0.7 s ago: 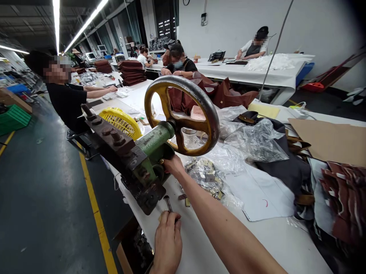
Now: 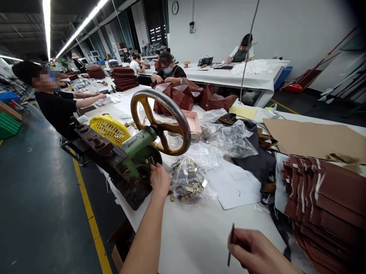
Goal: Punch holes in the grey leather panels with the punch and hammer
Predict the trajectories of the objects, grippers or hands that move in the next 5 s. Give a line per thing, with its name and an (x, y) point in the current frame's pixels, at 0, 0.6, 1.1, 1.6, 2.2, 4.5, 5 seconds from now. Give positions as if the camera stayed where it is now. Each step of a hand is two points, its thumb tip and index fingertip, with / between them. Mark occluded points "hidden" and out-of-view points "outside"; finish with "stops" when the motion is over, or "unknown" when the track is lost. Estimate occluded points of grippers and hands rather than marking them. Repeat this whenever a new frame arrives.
thin metal hole punch: (231, 244) outside hidden hidden hidden hidden hidden
left hand: (163, 169)/(159, 167) outside unknown
right hand: (231, 249)/(236, 259) outside unknown

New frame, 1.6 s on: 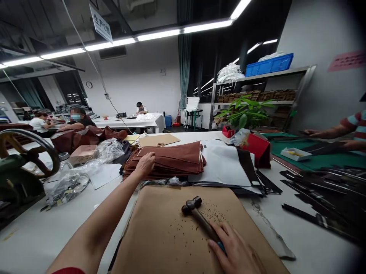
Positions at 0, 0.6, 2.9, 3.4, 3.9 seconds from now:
ball-peen hammer: (200, 217) (210, 212) (208, 227) stops
brown leather panel: (166, 155) (168, 157) (171, 213) (83, 204) (76, 203)
left hand: (159, 163)/(158, 158) (161, 158)/(160, 156) (125, 194)/(122, 204) (94, 165)/(90, 176) (158, 164)/(160, 167)
right hand: (212, 237)/(208, 225) (221, 231)/(216, 225) (203, 234)/(209, 220) unknown

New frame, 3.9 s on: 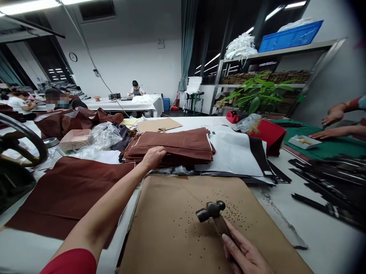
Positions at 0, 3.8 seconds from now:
ball-peen hammer: (220, 224) (241, 248)
brown leather panel: (172, 142) (76, 197)
left hand: (164, 152)/(165, 156) (173, 228)/(171, 241)
right hand: (223, 231)/(222, 219) (239, 256)/(236, 233)

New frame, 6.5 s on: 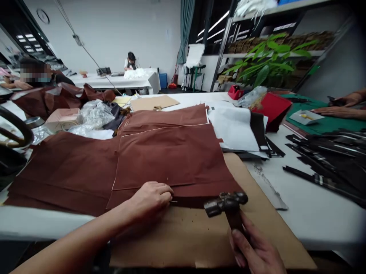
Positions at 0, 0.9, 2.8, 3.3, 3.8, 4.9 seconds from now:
thin metal hole punch: (173, 201) (154, 155) hidden hidden (157, 208) (167, 187)
ball-peen hammer: hidden (231, 217) hidden hidden (224, 212) (201, 190)
brown leather panel: (172, 164) (170, 147) (102, 175) (55, 174) stops
brown leather panel: (166, 117) (166, 117) (166, 117) (165, 118) (170, 162) (155, 178)
left hand: (169, 194)/(170, 199) (159, 157)/(145, 167) (76, 142)/(63, 151) (151, 134)/(155, 135) (157, 191)/(157, 197) (173, 191)/(170, 195)

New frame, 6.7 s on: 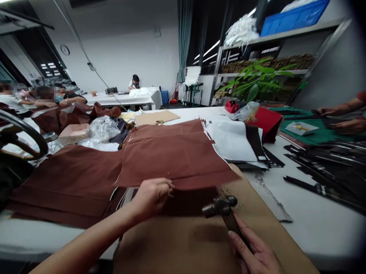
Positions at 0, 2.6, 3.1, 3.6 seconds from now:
brown leather panel: (172, 158) (70, 180) stops
brown leather panel: (166, 126) (170, 130) (169, 130) (169, 191)
left hand: (169, 189)/(164, 197) (160, 142)/(159, 144) (162, 131)/(160, 134) (169, 204)/(172, 212)

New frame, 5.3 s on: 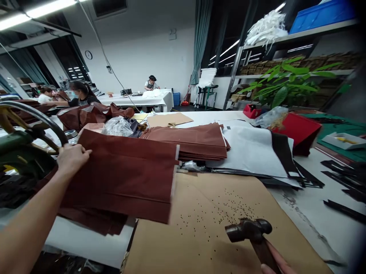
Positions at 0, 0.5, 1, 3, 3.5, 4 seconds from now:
brown leather panel: (117, 175) (85, 178) (85, 178) hidden hidden hidden
brown leather panel: (186, 139) (185, 138) (189, 193) (91, 178) stops
brown leather panel: hidden hidden (183, 139) (183, 139) (185, 138) (187, 192)
left hand: (103, 148)/(91, 156) (172, 148)/(169, 152) (178, 222)/(177, 232) (142, 142)/(133, 147) (171, 147)/(168, 151) (177, 223)/(179, 231)

